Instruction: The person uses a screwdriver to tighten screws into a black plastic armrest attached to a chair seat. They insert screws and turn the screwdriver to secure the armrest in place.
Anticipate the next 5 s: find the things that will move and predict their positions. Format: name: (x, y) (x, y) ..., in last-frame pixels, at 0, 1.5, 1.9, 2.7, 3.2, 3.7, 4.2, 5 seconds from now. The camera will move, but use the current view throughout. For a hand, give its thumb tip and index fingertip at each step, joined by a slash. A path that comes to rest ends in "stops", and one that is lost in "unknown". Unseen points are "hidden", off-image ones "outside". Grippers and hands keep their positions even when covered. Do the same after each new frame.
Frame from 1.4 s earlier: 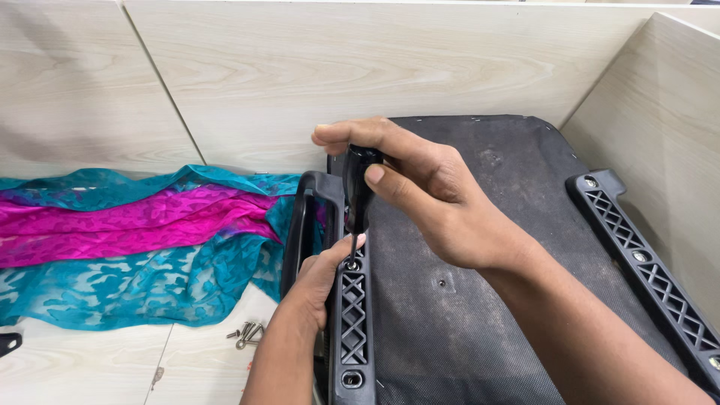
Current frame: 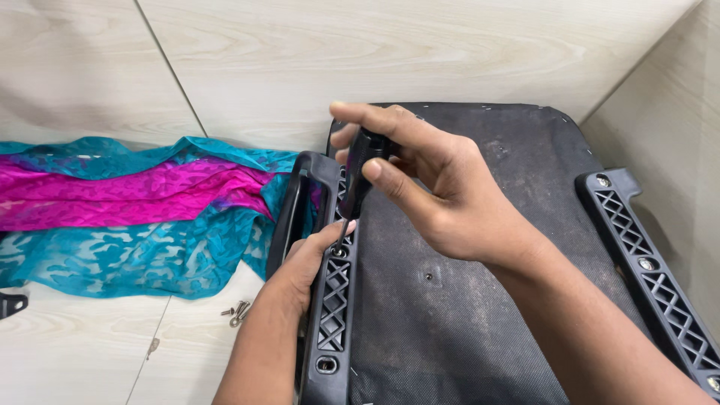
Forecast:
black-handled screwdriver: (358, 183) (353, 188) (342, 169) (317, 172) (289, 163) (290, 154) (293, 152) (292, 164)
silver screw: (339, 252) (349, 244) (346, 234) (310, 225) (282, 218) stops
left hand: (347, 225)/(358, 243) (349, 222)/(359, 241) (352, 223)/(358, 240) (344, 230)/(352, 255) (334, 223)/(347, 253) (334, 225)/(349, 253) (336, 224)/(351, 253) (337, 226)/(353, 249)
right hand: (369, 176)/(346, 121) (350, 181)/(322, 143) (340, 151)/(306, 109) (304, 171)/(279, 129) (288, 164)/(265, 113) (300, 142)/(274, 108) (302, 144)/(279, 102) (300, 150)/(276, 125)

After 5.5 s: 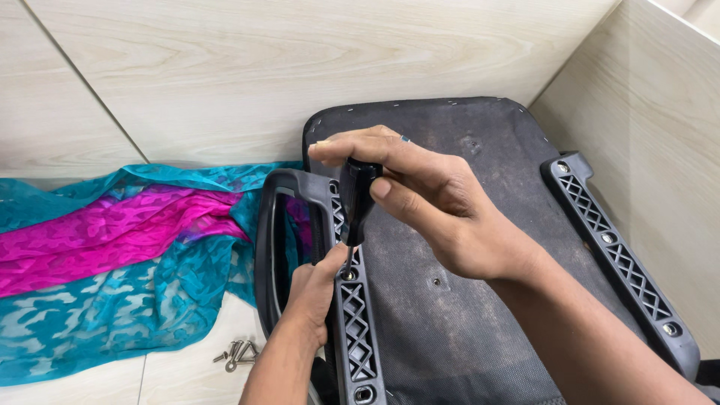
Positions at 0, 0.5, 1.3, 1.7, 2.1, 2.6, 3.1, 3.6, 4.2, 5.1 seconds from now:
black-handled screwdriver: (357, 209) (347, 209) (328, 205) (334, 208) (347, 208) (354, 202) (346, 212) (356, 209) (367, 211) (339, 223)
silver screw: (350, 275) (345, 276) (322, 267) (320, 267) (330, 271) (337, 274) (346, 275) (353, 275) (361, 279) (356, 273)
left hand: (344, 244)/(360, 266) (349, 245)/(364, 268) (343, 248)/(357, 274) (342, 248)/(353, 271) (344, 248)/(356, 275) (346, 246)/(360, 272) (348, 247)/(362, 272) (348, 249)/(362, 266) (349, 249)/(366, 268) (350, 260)/(361, 275)
right hand: (374, 191)/(342, 166) (364, 195)/(327, 159) (334, 193)/(307, 165) (316, 208)/(304, 178) (348, 206)/(328, 164) (362, 191)/(332, 131) (356, 206)/(319, 151) (364, 185)/(322, 145) (368, 200)/(336, 152) (324, 249)/(299, 212)

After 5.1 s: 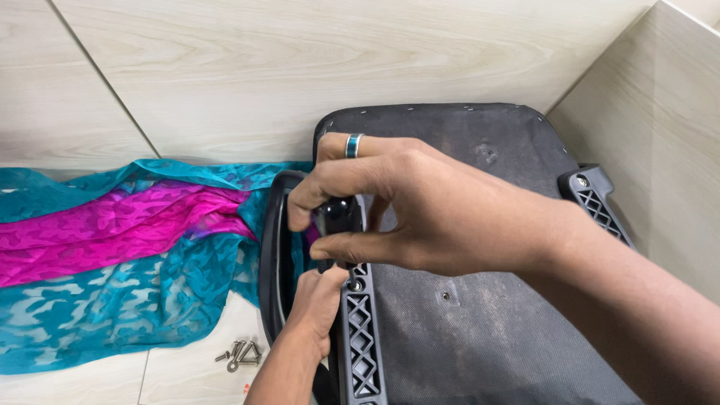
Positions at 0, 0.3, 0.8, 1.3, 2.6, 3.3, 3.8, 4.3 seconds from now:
black-handled screwdriver: (340, 232) (393, 230) (411, 241) (390, 234) (386, 220) (406, 240) (402, 226) (406, 236)
silver screw: (357, 286) (356, 288) (368, 296) (347, 296) (349, 285) (402, 313) (388, 305) (398, 310)
left hand: (351, 267)/(363, 282) (357, 255)/(368, 280) (359, 253)/(370, 279) (357, 257)/(362, 278) (353, 246)/(360, 275) (354, 259)/(367, 276) (357, 251)/(368, 277) (353, 250)/(369, 270)
right hand: (324, 259)/(299, 219) (382, 261)/(375, 245) (418, 275)/(398, 245) (378, 251)/(384, 225) (380, 224)/(356, 198) (371, 249)/(372, 228) (387, 205)/(382, 195) (393, 231)/(367, 209)

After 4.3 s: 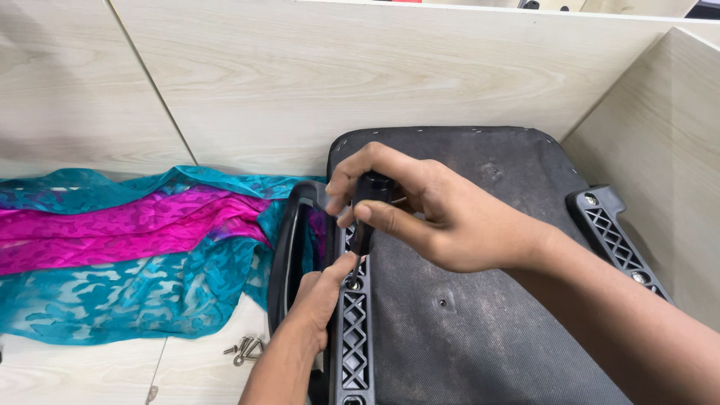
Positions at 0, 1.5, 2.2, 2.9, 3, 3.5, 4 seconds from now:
black-handled screwdriver: (366, 219) (390, 205) (392, 216) (394, 218) (392, 218) (390, 210) (381, 211)
silver screw: (354, 283) (366, 304) (371, 299) (388, 300) (385, 293) (379, 285) (374, 282)
left hand: (351, 251)/(368, 272) (359, 248)/(365, 272) (359, 247)/(366, 265) (364, 249)/(373, 266) stops
right hand: (352, 213)/(334, 195) (382, 186)/(361, 132) (379, 198)/(352, 153) (402, 200)/(363, 140) (390, 205)/(356, 159) (371, 199)/(361, 168) (357, 200)/(341, 163)

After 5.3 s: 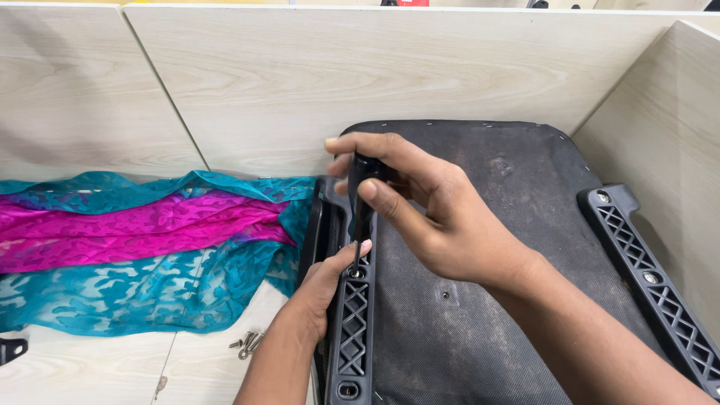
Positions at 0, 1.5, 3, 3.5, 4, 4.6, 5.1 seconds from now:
black-handled screwdriver: (362, 205) (384, 202) (377, 205) (354, 212) (339, 204) (389, 197) (389, 213)
silver screw: (357, 272) (365, 277) (355, 278) (341, 280) (319, 278) (354, 271) (388, 271)
right hand: (355, 189)/(329, 143) (362, 192)/(351, 152) (393, 188)/(364, 140) (356, 206)/(328, 147) (342, 199)/(306, 136) (401, 185)/(381, 138) (383, 213)/(348, 167)

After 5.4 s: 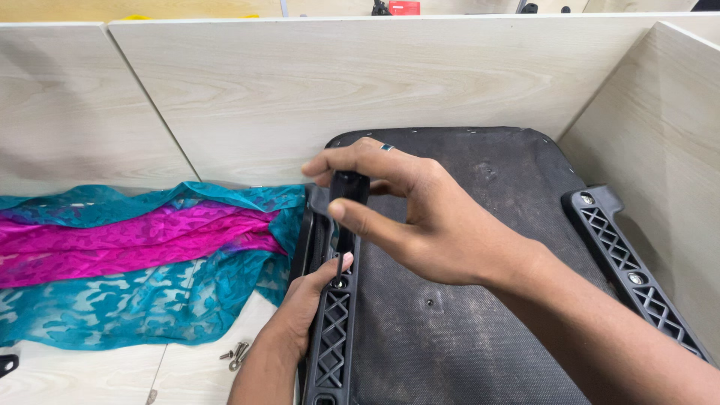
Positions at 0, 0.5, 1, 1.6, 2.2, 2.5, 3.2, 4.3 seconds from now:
black-handled screwdriver: (345, 217) (347, 219) (342, 222) (334, 215) (334, 222) (333, 221) (314, 215) (334, 198)
silver screw: (339, 282) (338, 282) (336, 286) (321, 289) (314, 290) (302, 295) (304, 294) (310, 283)
left hand: (345, 259)/(356, 272) (345, 255)/(353, 280) (345, 258)/(355, 280) (340, 258)/(351, 278) (336, 257)/(350, 281) (332, 261)/(349, 282) (337, 255)/(347, 273) (312, 243)/(347, 267)
right hand: (333, 210)/(303, 168) (338, 216)/(328, 181) (332, 221)/(302, 187) (324, 216)/(312, 182) (317, 216)/(320, 191) (335, 210)/(316, 175) (292, 204)/(276, 165) (326, 176)/(301, 149)

